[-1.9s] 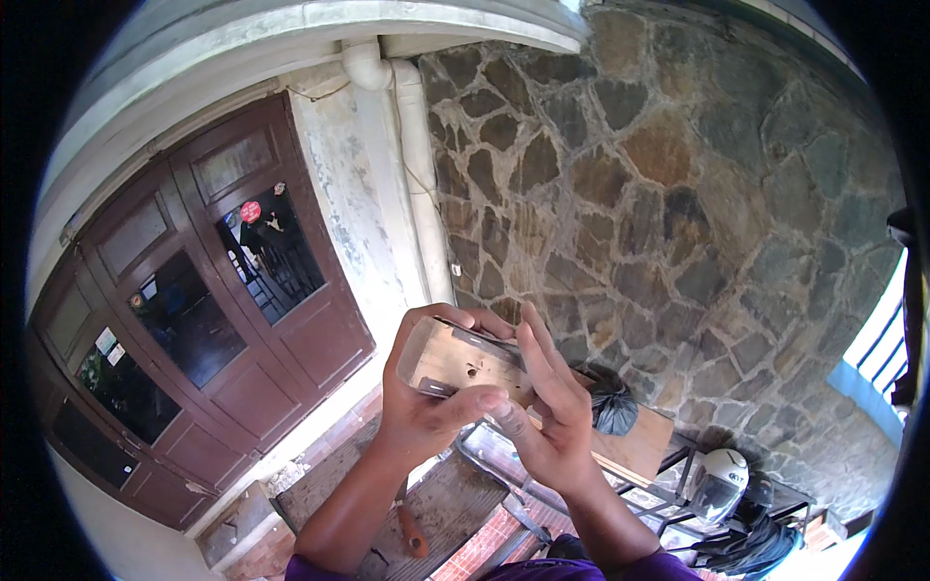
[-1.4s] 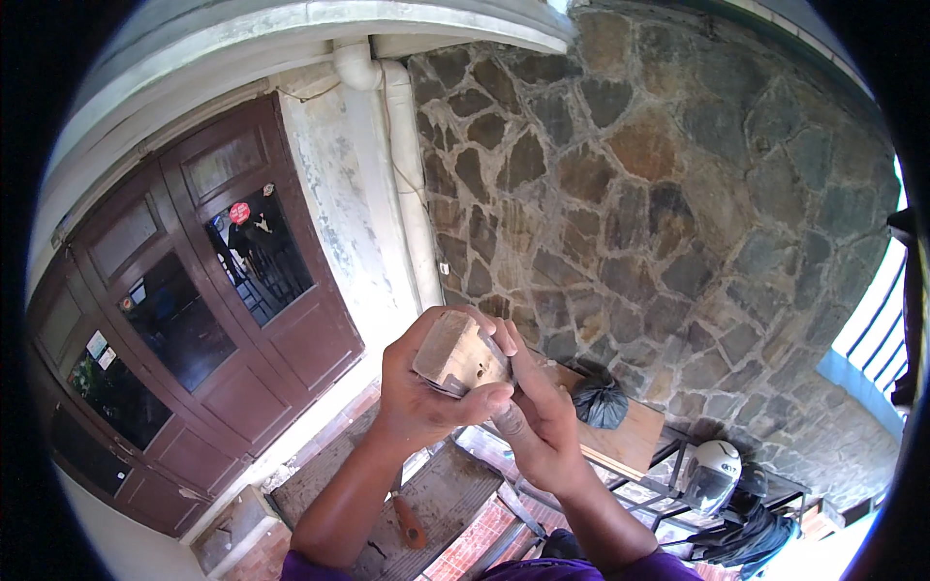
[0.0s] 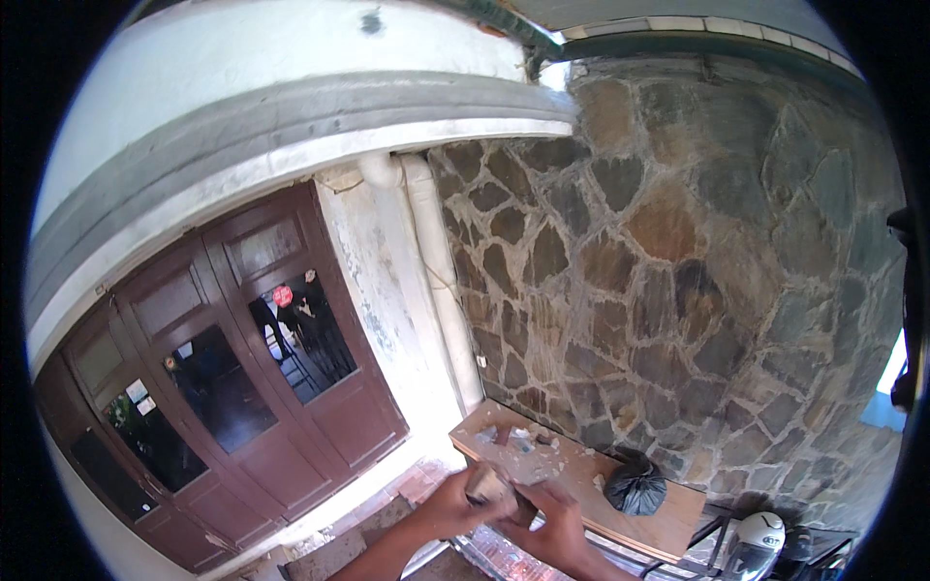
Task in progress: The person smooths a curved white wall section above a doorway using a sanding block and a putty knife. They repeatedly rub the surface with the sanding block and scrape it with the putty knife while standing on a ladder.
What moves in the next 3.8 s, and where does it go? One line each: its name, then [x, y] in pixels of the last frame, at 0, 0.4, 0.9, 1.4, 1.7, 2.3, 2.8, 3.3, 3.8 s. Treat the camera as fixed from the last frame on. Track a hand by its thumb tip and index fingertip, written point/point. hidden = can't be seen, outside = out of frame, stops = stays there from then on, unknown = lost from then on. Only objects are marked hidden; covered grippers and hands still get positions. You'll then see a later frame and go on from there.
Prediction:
wooden sanding block with brown sandpaper: [501, 494] [497, 505] [559, 533] [610, 565] [584, 551] [582, 422] [426, 187] [405, 150] [393, 159]
left hand: [507, 509]/[504, 482] [501, 525]/[504, 498] [492, 497]/[494, 497] [509, 503]/[506, 508] [517, 511]/[508, 519] [520, 518]/[507, 519] [514, 521]/[506, 521] [514, 518]/[504, 511] [514, 517]/[505, 511]
right hand: [503, 519]/[513, 482] [498, 536]/[501, 519] [562, 538]/[558, 538] [607, 567]/[613, 563] [586, 559]/[589, 555] [577, 438]/[584, 418] [441, 212]/[448, 174] [423, 144]/[410, 133] [408, 144]/[393, 133]

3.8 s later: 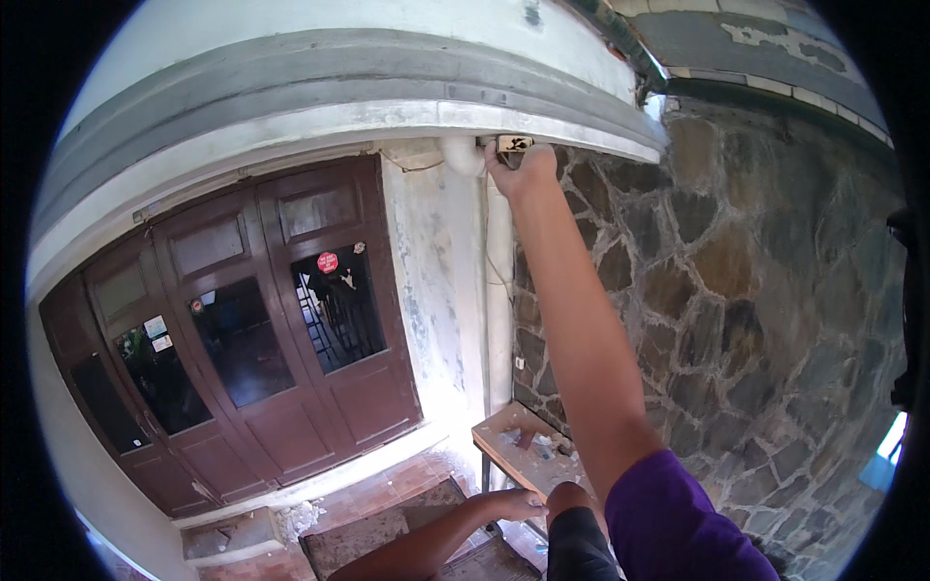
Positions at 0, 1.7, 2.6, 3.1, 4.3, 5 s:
wooden sanding block with brown sandpaper: [513, 147] [505, 145] [506, 150] [510, 150] [518, 148] [542, 149]
right hand: [531, 136]/[517, 123] [525, 139]/[511, 125] [525, 140]/[510, 127] [520, 139]/[507, 127] [534, 141]/[520, 128] [552, 144]/[541, 132]

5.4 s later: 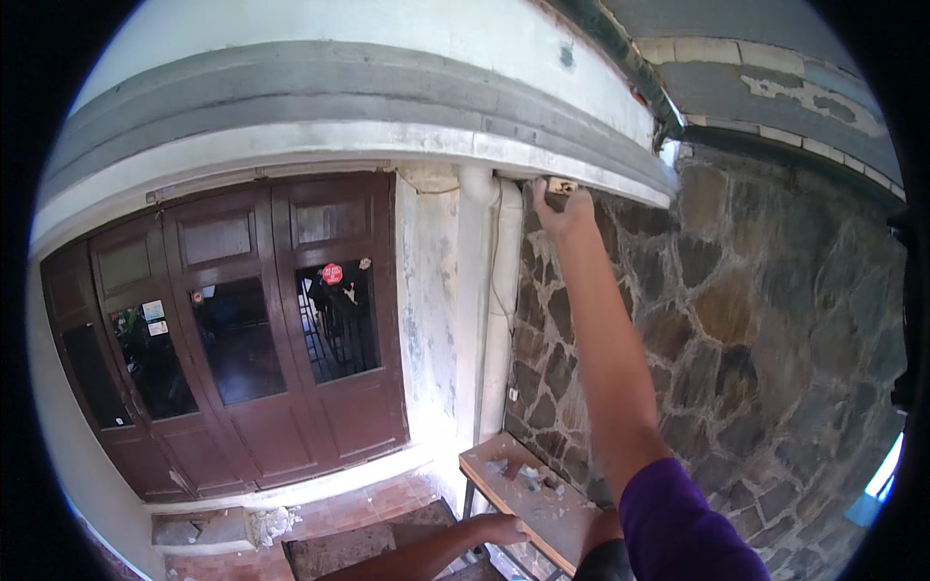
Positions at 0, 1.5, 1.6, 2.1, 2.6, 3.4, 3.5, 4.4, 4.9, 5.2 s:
wooden sanding block with brown sandpaper: [559, 189] [561, 195] [562, 191] [574, 189] [586, 191] [588, 192] [588, 194] [596, 193] stops
right hand: [569, 180]/[558, 168] [572, 184]/[561, 173] [574, 183]/[561, 173] [585, 182]/[568, 173] [589, 182]/[573, 173] [600, 182]/[580, 173] [600, 183]/[580, 174] [601, 184]/[588, 173] stops

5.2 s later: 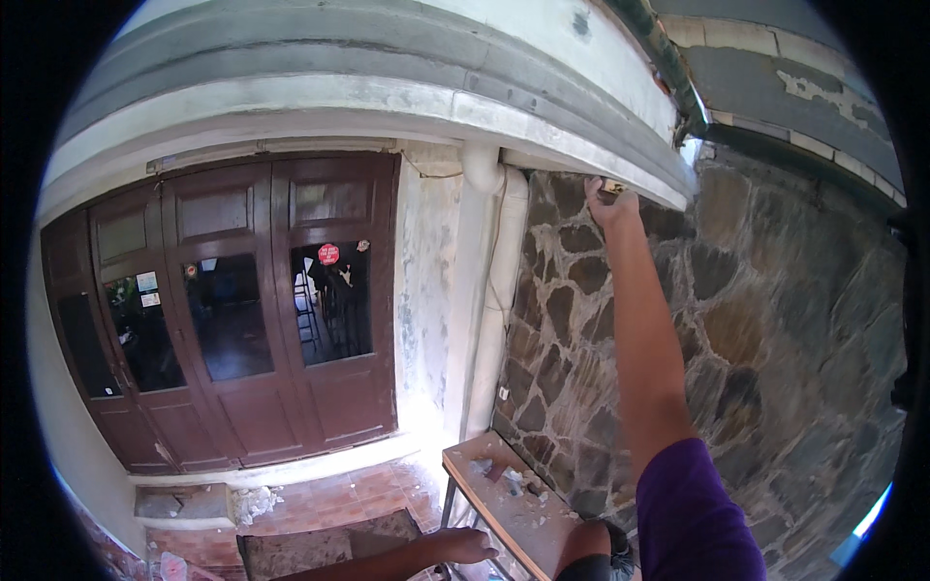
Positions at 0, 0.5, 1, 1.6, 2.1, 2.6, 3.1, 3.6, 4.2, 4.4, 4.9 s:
wooden sanding block with brown sandpaper: [610, 189] [613, 190] [644, 210] [504, 571] [596, 508] [722, 516] outside [535, 576] [488, 544] [480, 527] [524, 471]
putty knife with orange handle: hidden hidden hidden hidden outside outside outside outside [354, 558] [439, 523] [473, 529]
left hand: [501, 555]/[482, 549] [500, 556]/[485, 551] [497, 555]/[479, 550] [492, 556]/[476, 550] [496, 555]/[476, 548] [489, 552]/[475, 543] [495, 560]/[471, 552] [477, 538]/[462, 528] [350, 577]/[339, 560] [413, 560]/[413, 525] [450, 554]/[459, 525]
right hand: [620, 181]/[605, 170] [625, 183]/[611, 171] [653, 206]/[644, 195] [510, 554]/[508, 559] [607, 513]/[598, 515] [743, 516]/[721, 502] [570, 576]/outside [547, 567]/[536, 566] [500, 541]/[485, 536] [490, 532]/[483, 513] [530, 482]/[520, 465]

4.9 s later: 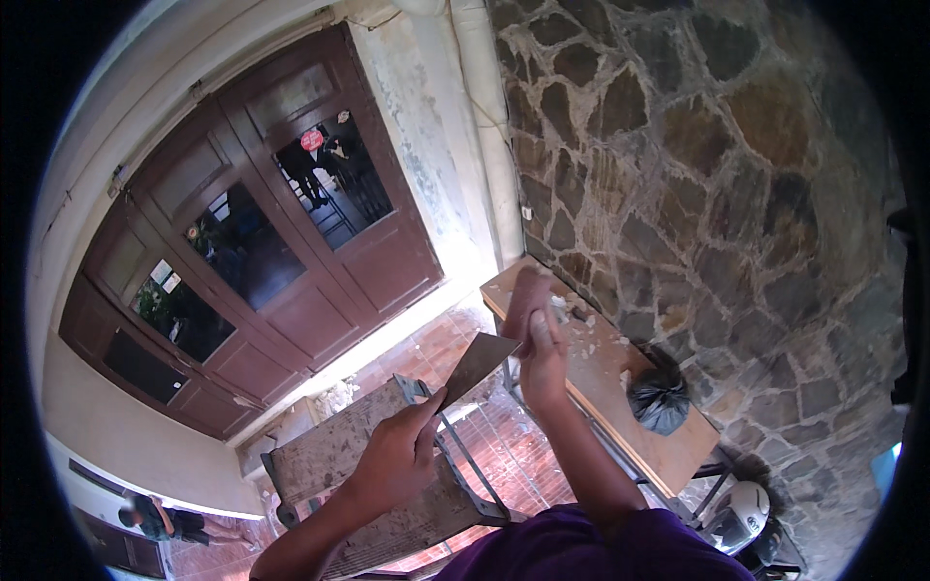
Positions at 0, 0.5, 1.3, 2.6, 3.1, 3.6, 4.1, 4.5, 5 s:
wooden sanding block with brown sandpaper: [526, 305] [554, 304] [585, 301] [603, 300] [622, 409] [559, 390] [443, 36] outside outside
putty knife with orange handle: [450, 395] [473, 408] [469, 404] [464, 428] [352, 473] [365, 493] stops
left hand: [436, 427]/[442, 390] [455, 438]/[460, 402] [457, 437]/[463, 399] [445, 443]/[451, 408] [383, 496]/[371, 472] [371, 492]/[352, 472] [375, 497]/[358, 476] stops
right hand: [532, 318]/[523, 298] [563, 312]/[555, 295] [597, 307]/[591, 290] [616, 312]/[609, 287] [630, 404]/[632, 390] [574, 381]/[558, 374] [471, 21]/[434, 13] outside outside

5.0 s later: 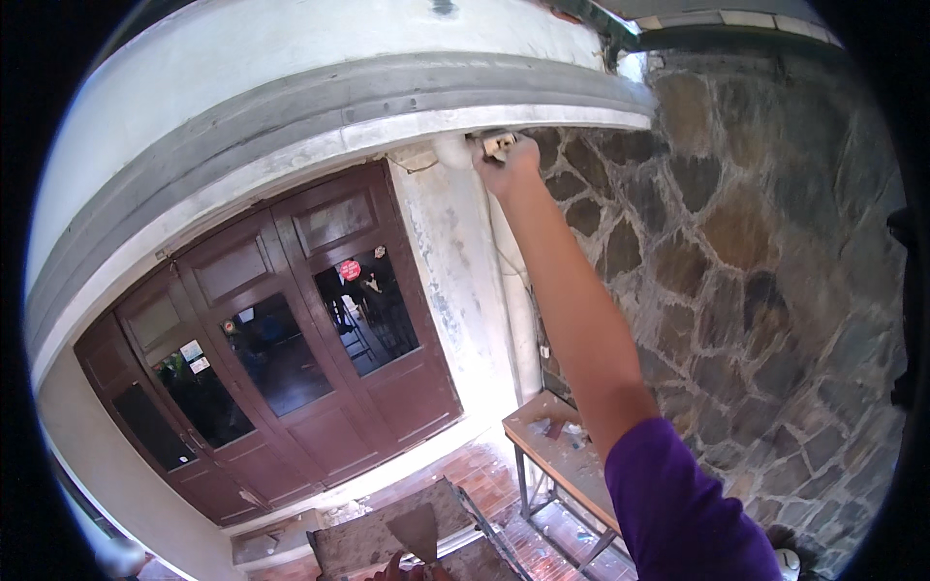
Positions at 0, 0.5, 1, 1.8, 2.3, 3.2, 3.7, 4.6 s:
wooden sanding block with brown sandpaper: [497, 145] [501, 348] [494, 435] [494, 441] [520, 153] [536, 137] [545, 134] [568, 131]
left hand: [421, 572]/[401, 557] [394, 561]/[385, 543] [489, 441]/[460, 404] [483, 420]/[470, 398] [346, 415]/[349, 421] [378, 479]/[370, 481] [379, 476]/[375, 482] [380, 477]/[376, 491]
right hand: [511, 135]/[497, 124] [521, 333]/[489, 321] [515, 427]/[489, 412] [499, 442]/[493, 408] [531, 148]/[513, 138] [549, 133]/[536, 120] [558, 128]/[545, 118] [577, 126]/[562, 119]

